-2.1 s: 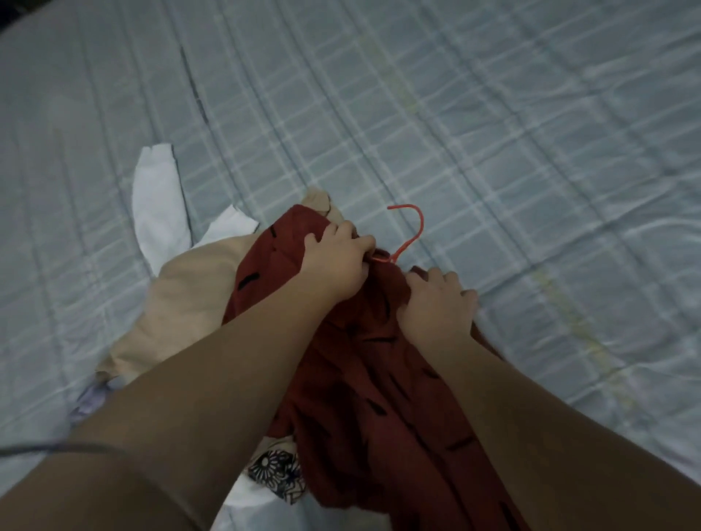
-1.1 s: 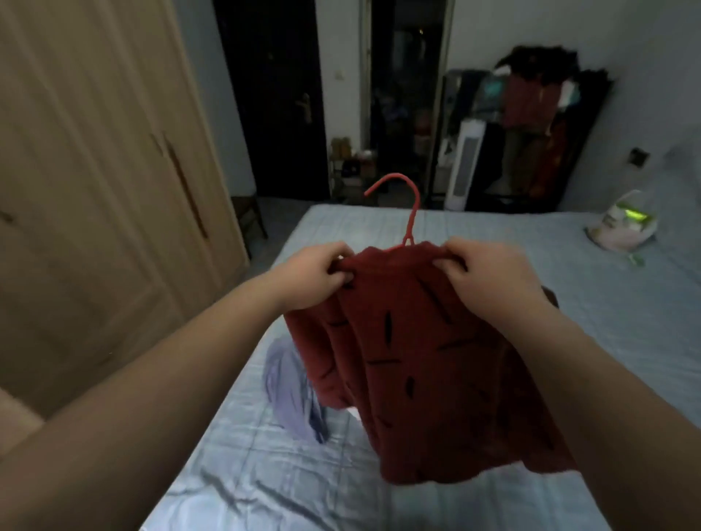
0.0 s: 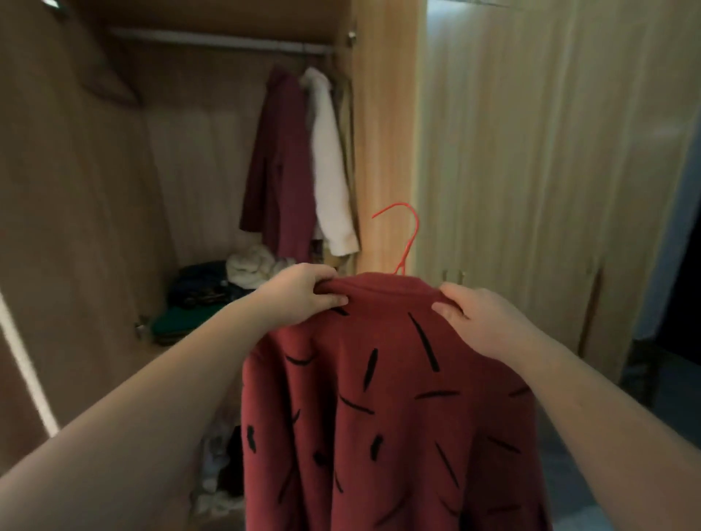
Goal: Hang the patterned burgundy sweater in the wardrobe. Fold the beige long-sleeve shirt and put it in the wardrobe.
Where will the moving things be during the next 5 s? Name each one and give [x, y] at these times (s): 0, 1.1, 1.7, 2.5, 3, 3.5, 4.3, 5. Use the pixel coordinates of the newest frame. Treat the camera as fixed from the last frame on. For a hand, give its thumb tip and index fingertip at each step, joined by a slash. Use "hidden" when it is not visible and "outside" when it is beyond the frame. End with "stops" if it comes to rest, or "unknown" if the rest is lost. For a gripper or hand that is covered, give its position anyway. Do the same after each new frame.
patterned burgundy sweater on red hanger: [383, 411] [254, 205] [267, 132] [268, 121] [256, 146] hidden hidden hidden
left hand: [348, 301]/[337, 295] [222, 158]/[221, 134] [258, 106]/[257, 84] [264, 95]/[261, 75] [274, 135]/[277, 114] [358, 293]/[380, 271] outside outside
right hand: [434, 304]/[444, 308] [267, 142]/[275, 144] [273, 78]/[280, 82] [270, 84]/[273, 78] [297, 136]/[302, 118] [378, 315]/[401, 296] outside outside

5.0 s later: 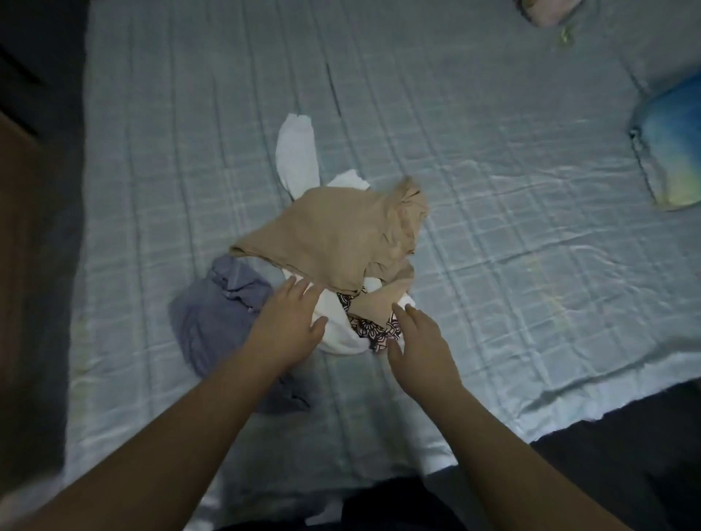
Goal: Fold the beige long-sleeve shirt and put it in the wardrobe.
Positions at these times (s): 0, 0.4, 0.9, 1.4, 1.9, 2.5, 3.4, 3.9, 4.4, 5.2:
beige long-sleeve shirt: [340, 239] [351, 227] [360, 231] [399, 291] [485, 328] [561, 255] [621, 231] [558, 184] [532, 74] [543, 210]
left hand: [323, 318]/[319, 285] [339, 294]/[345, 279] [352, 297]/[351, 278] [392, 357]/[393, 351] [510, 386]/[514, 388] [587, 263]/[585, 249] [615, 232]/[620, 232] [545, 72]/[544, 72] outside [551, 231]/[547, 224]
right hand: [391, 342]/[398, 308] [358, 285]/[354, 279] [382, 277]/[378, 282] [441, 340]/[442, 346] [592, 339]/[583, 338] outside outside outside outside [696, 217]/[690, 216]

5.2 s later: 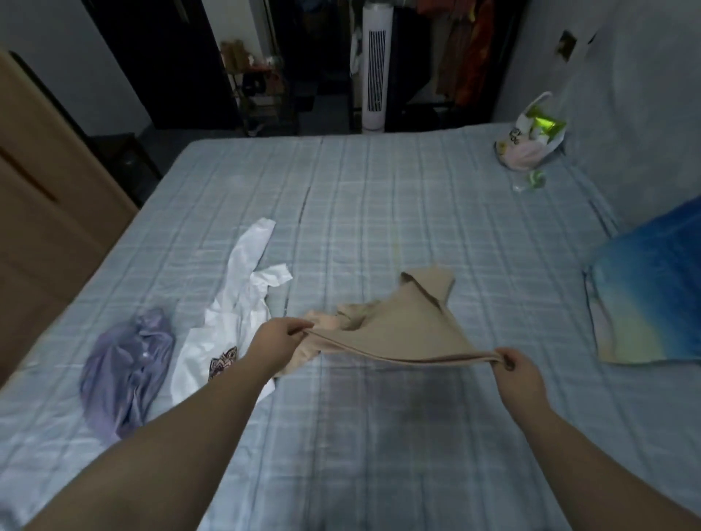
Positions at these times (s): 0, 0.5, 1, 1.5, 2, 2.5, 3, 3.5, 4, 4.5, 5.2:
beige long-sleeve shirt: [400, 326] [395, 394] [396, 430] [397, 428] [398, 433] [398, 433] [385, 413] [380, 406] [387, 409] [396, 412] [417, 406]
left hand: [305, 335]/[311, 329] [299, 481]/[308, 471] outside outside/[316, 530] [364, 476]/[366, 437] [429, 368]/[425, 344] [420, 352]/[418, 333] [497, 366]/[497, 348] [543, 406]/[544, 385] [591, 434]/[603, 421] [609, 449]/[617, 445]
right hand: [495, 361]/[490, 359] [514, 507]/[503, 504] outside outside [482, 517]/[481, 477] [472, 377]/[468, 351] [440, 339]/[438, 324] [537, 387]/[532, 382] [551, 385]/[565, 370] [642, 417]/[648, 412] [673, 421]/[660, 417]

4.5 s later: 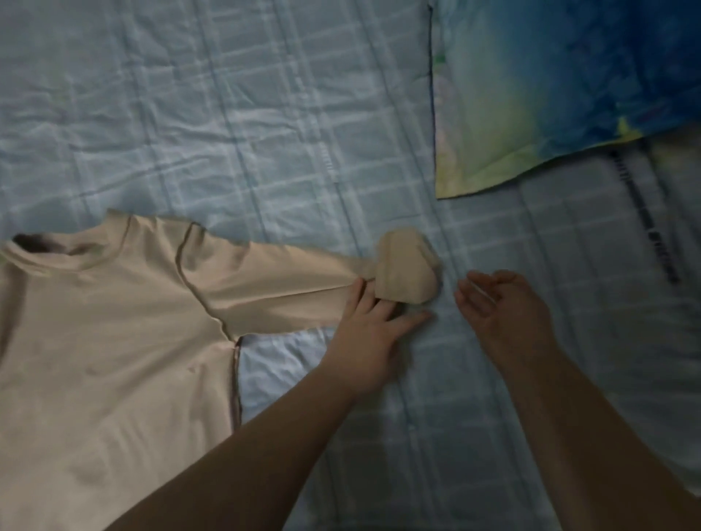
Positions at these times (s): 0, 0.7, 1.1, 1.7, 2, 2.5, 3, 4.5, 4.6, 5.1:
beige long-sleeve shirt: [109, 389] [120, 381] [118, 375] [131, 365] [133, 366] [115, 376] [121, 383] [169, 386] [161, 386] [151, 347]
left hand: [398, 346]/[428, 308] [425, 360]/[439, 348] [420, 342]/[438, 318] [420, 325]/[429, 271] [427, 336]/[437, 283] [412, 315]/[404, 273] [398, 309]/[402, 291] outside outside outside
right hand: [487, 287]/[494, 280] [526, 296]/[504, 298] [457, 338]/[473, 318] [531, 299]/[544, 289] [532, 299]/[529, 299] [534, 294]/[543, 292] [452, 295]/[462, 287] [66, 340]/[82, 298] [14, 352]/[25, 308] outside

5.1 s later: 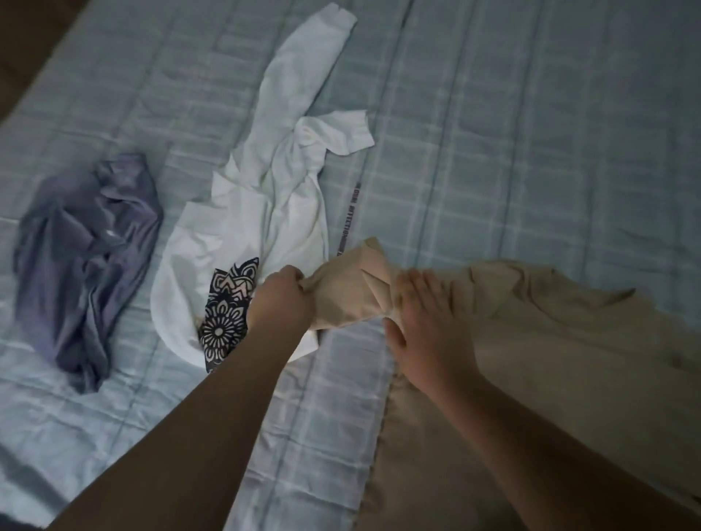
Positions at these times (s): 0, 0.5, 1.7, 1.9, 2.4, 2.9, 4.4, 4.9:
beige long-sleeve shirt: [537, 411] [526, 395] [479, 382] [469, 383] [496, 398] [524, 440] [506, 449] [506, 449]
left hand: [301, 287]/[301, 275] [194, 216]/[203, 208] [165, 251]/[172, 260] [117, 213]/[124, 212] [185, 255]/[193, 249] [428, 378]/[457, 356] [542, 387]/[536, 342] [445, 521]/[449, 468]
right hand: [390, 321]/[405, 278] [349, 299]/[356, 259] [257, 335]/[264, 295] [247, 317]/[256, 274] [299, 324]/[282, 298] [483, 336]/[478, 358] [647, 426]/[661, 384] outside

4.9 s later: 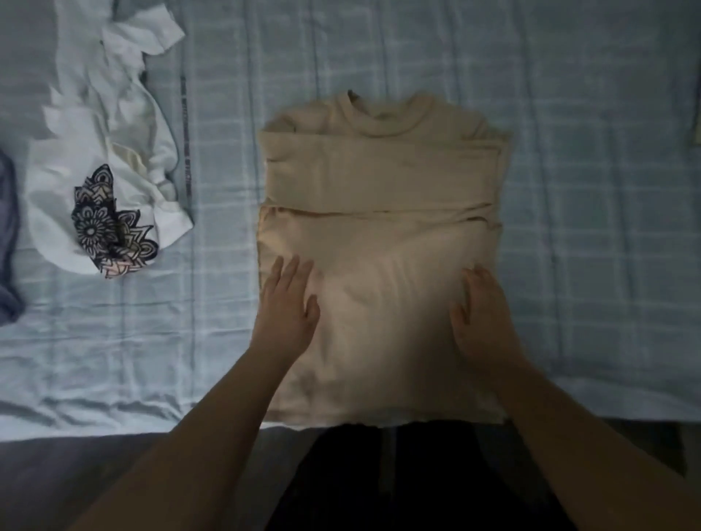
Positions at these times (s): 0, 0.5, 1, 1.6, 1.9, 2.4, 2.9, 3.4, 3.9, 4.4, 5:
beige long-sleeve shirt: [381, 263] [381, 260] [378, 270] [375, 298] [378, 238] [381, 215] [381, 200] [380, 192] [380, 192] [380, 192] [398, 189]
left hand: [310, 300]/[305, 266] [265, 400]/[258, 400] [241, 417]/[242, 418] [220, 429]/[221, 412] [211, 329]/[218, 320] [243, 159]/[252, 154] [267, 110]/[267, 110] [314, 174]/[305, 148] [311, 209]/[308, 178] [305, 233]/[299, 202] [408, 171]/[400, 152]
right hand: [458, 309]/[468, 277] [483, 389]/[489, 385] [511, 410]/[514, 407] [559, 431]/[551, 433] [573, 320]/[561, 306] [514, 138]/[510, 135] [487, 113]/[482, 115] [449, 161]/[460, 136] [456, 188]/[469, 159] [451, 233]/[459, 199] [484, 228]/[504, 200]

